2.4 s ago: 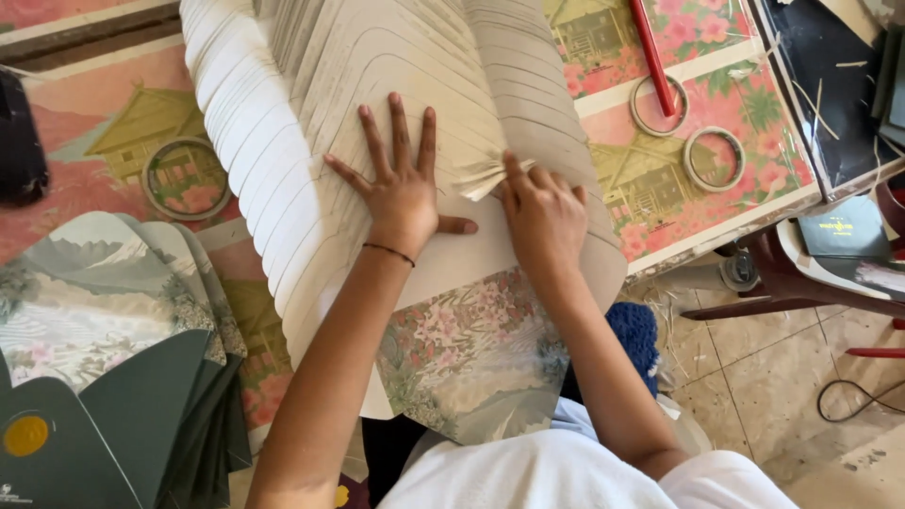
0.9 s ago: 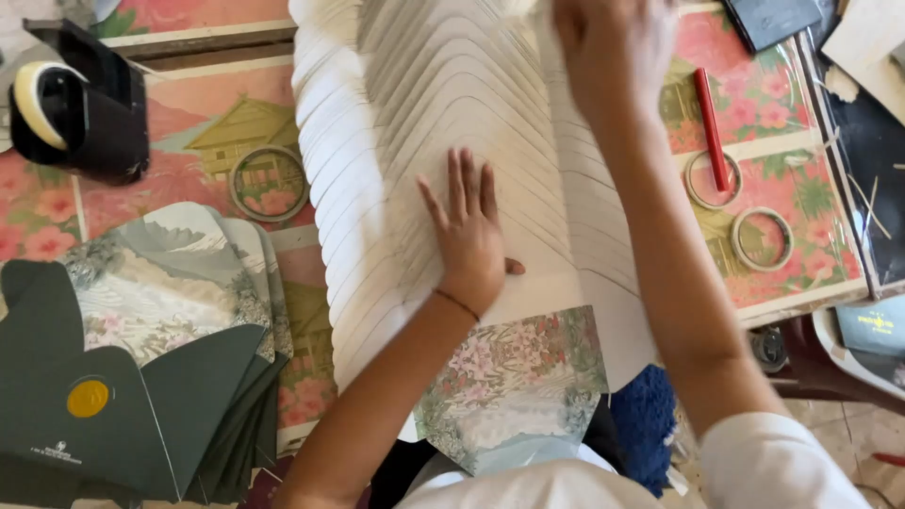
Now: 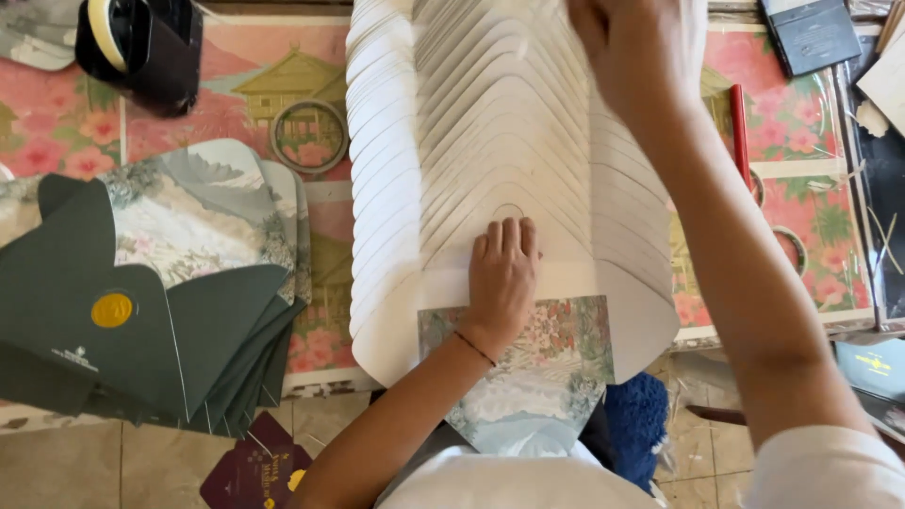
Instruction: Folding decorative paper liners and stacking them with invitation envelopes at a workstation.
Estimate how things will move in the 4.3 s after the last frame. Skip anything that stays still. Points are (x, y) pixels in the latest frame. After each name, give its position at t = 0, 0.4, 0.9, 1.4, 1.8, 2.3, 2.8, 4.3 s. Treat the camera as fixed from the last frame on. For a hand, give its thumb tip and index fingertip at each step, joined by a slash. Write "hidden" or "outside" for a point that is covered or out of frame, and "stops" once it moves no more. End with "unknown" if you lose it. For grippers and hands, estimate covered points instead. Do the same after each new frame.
bunch of white paper strips: hidden (483, 282) (503, 104) (814, 381) (665, 498) hidden hidden hidden
metal craft knife: hidden hidden hidden hidden hidden (783, 350) (693, 269) (693, 269)
green envelope with floral liner: (515, 325) (515, 325) (515, 325) (515, 325) (515, 325) (515, 325) (517, 340) (516, 346)
left hand: (540, 255)/(523, 220) (548, 326)/(541, 297) (545, 330)/(540, 287) (556, 330)/(548, 289) (558, 338)/(554, 297) (541, 346)/(512, 291) (429, 304)/(433, 278) (442, 366)/(447, 336)

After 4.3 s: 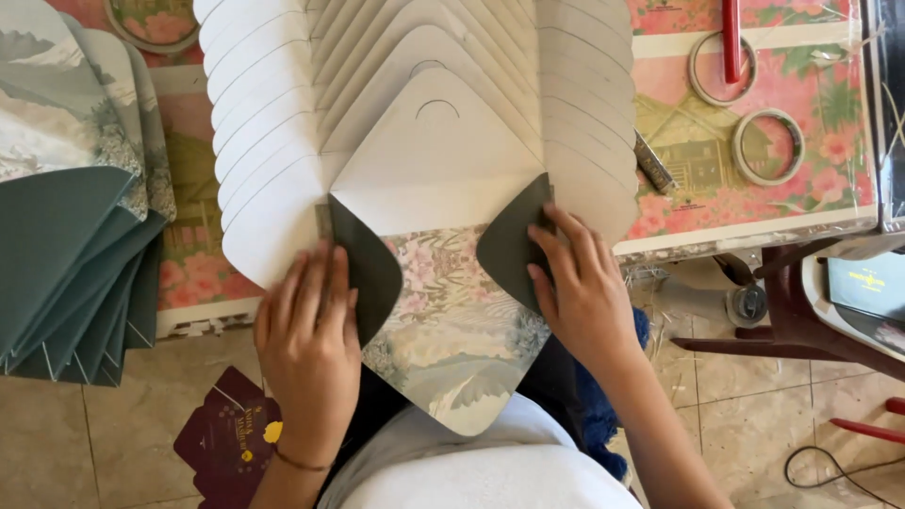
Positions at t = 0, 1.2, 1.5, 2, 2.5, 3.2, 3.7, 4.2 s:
green envelope with floral liner: (441, 269) (447, 260) (449, 258) (458, 263) (460, 249) (478, 230) (66, 118) outside
green envelope with floral liner: hidden hidden hidden hidden (452, 122) (452, 122) (452, 122) (450, 244)
left hand: (347, 295)/(345, 257) (367, 298)/(366, 241) (361, 261)/(334, 230) (363, 251)/(352, 159) (372, 244)/(410, 194) (430, 247)/(413, 177) outside (255, 280)/(244, 237)
right hand: (536, 264)/(533, 237) (536, 295)/(520, 217) (540, 236)/(519, 172) (521, 236)/(507, 222) (543, 225)/(484, 224) (493, 256)/(477, 221) (523, 229)/(503, 203) unknown

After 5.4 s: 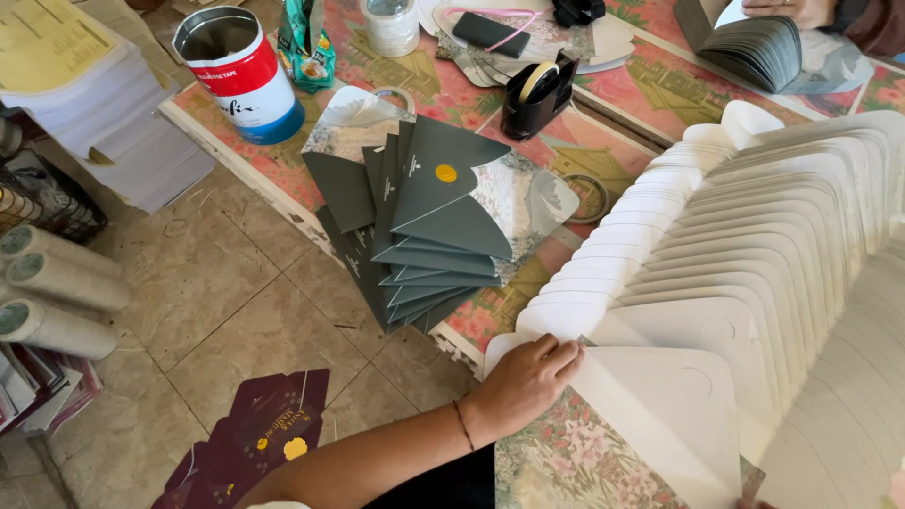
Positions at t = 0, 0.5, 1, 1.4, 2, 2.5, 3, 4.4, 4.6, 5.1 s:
green envelope with floral liner: (601, 452) (609, 458) (601, 467) (587, 466) (576, 443) (590, 465) (612, 437) (648, 377) (484, 194) (463, 203)
green envelope with floral liner: hidden hidden hidden hidden hidden hidden (686, 352) (686, 352) (686, 352) (629, 459)
left hand: (557, 364)/(582, 349) (548, 379)/(557, 367) (518, 414)/(558, 395) (550, 408)/(571, 380) (521, 436)/(578, 386) (551, 406)/(578, 370) (559, 393)/(577, 337) (574, 335)/(591, 310) (451, 229)/(436, 211) (561, 365)/(580, 354)

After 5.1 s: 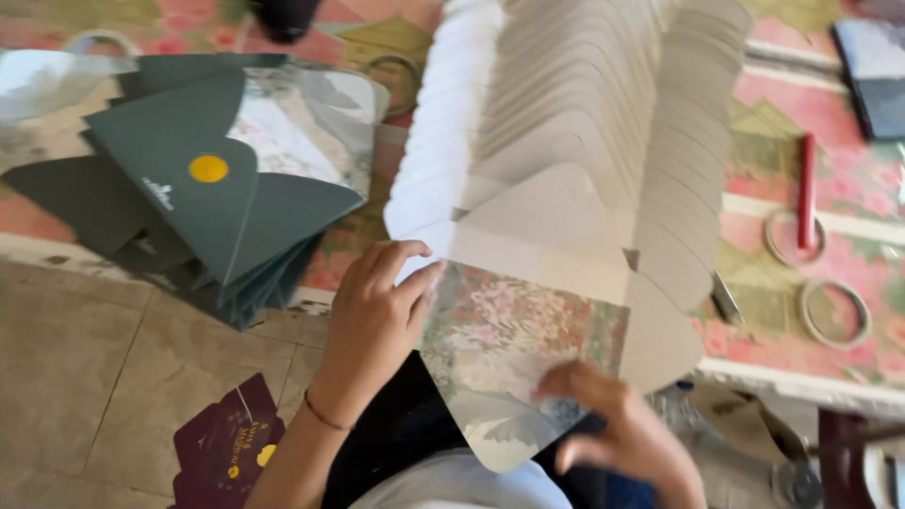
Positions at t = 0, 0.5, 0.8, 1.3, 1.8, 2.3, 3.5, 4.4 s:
green envelope with floral liner: (523, 322) (519, 319) (526, 321) (522, 326) (524, 303) (521, 297) (520, 296) (503, 304)
left hand: (425, 275)/(437, 255) (447, 245)/(453, 222) (447, 246)/(450, 230) (403, 274)/(367, 225) (454, 302)/(453, 264) (444, 317)/(468, 256) (473, 271)/(463, 205) (497, 267)/(515, 230)
right hand: (555, 448)/(545, 395) (622, 294)/(630, 273) (621, 297)/(629, 273) (716, 364)/(708, 329) (595, 338)/(602, 289) (594, 350)/(590, 290) (597, 309)/(602, 243) (496, 358)/(496, 297)

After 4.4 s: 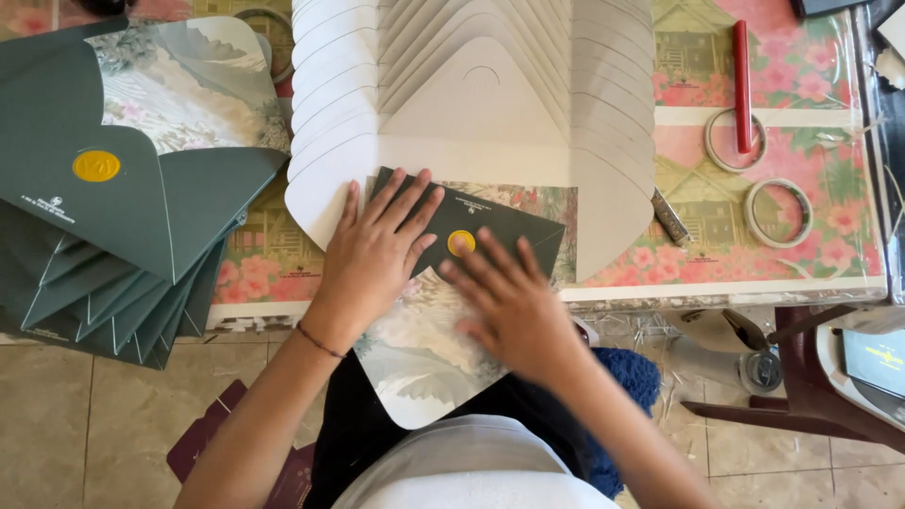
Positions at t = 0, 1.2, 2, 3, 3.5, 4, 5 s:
green envelope with floral liner: (455, 269) (136, 112) stops
green envelope with floral liner: (478, 184) (462, 267) (464, 264) (471, 269) (466, 270) (463, 266) (472, 268)
left hand: (434, 237)/(444, 192) (369, 228)/(370, 201) (367, 207)/(370, 197) (392, 277)/(396, 239) (378, 308)/(398, 250) (394, 271)/(367, 230) (413, 262)/(433, 201)
right hand: (450, 333)/(438, 269) (539, 283)/(546, 254) (574, 223)/(569, 206) (549, 282)/(546, 232) (548, 322)/(540, 234) (542, 252)/(552, 173) (483, 291)/(461, 234)

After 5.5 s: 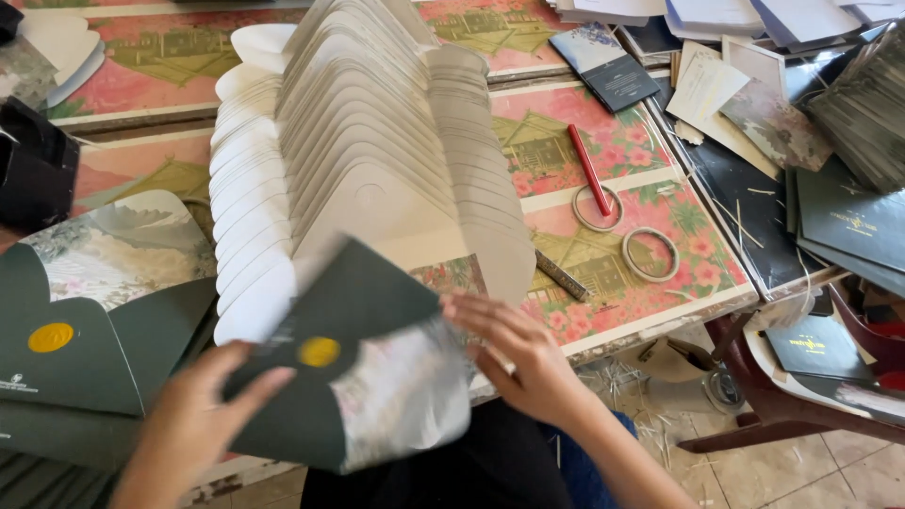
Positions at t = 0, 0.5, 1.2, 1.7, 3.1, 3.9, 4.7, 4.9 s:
green envelope with floral liner: (346, 361) outside (18, 315) stops
green envelope with floral liner: (403, 269) (390, 355) (395, 392) (393, 391) (386, 379) (392, 373) (391, 376) (384, 395)
left hand: (276, 377)/(262, 352) (44, 429)/(28, 415) (306, 355)/(300, 333) (298, 376)/(307, 344) (333, 442)/(331, 370) (361, 385)/(319, 336) (375, 366)/(378, 317) (366, 380)/(361, 311)
right hand: (462, 357)/(439, 323) (445, 475)/(407, 420) (489, 325)/(486, 304) (489, 330)/(485, 322) (475, 412)/(459, 331) (475, 339)/(457, 319) (413, 468)/(384, 404) (428, 471)/(390, 426)

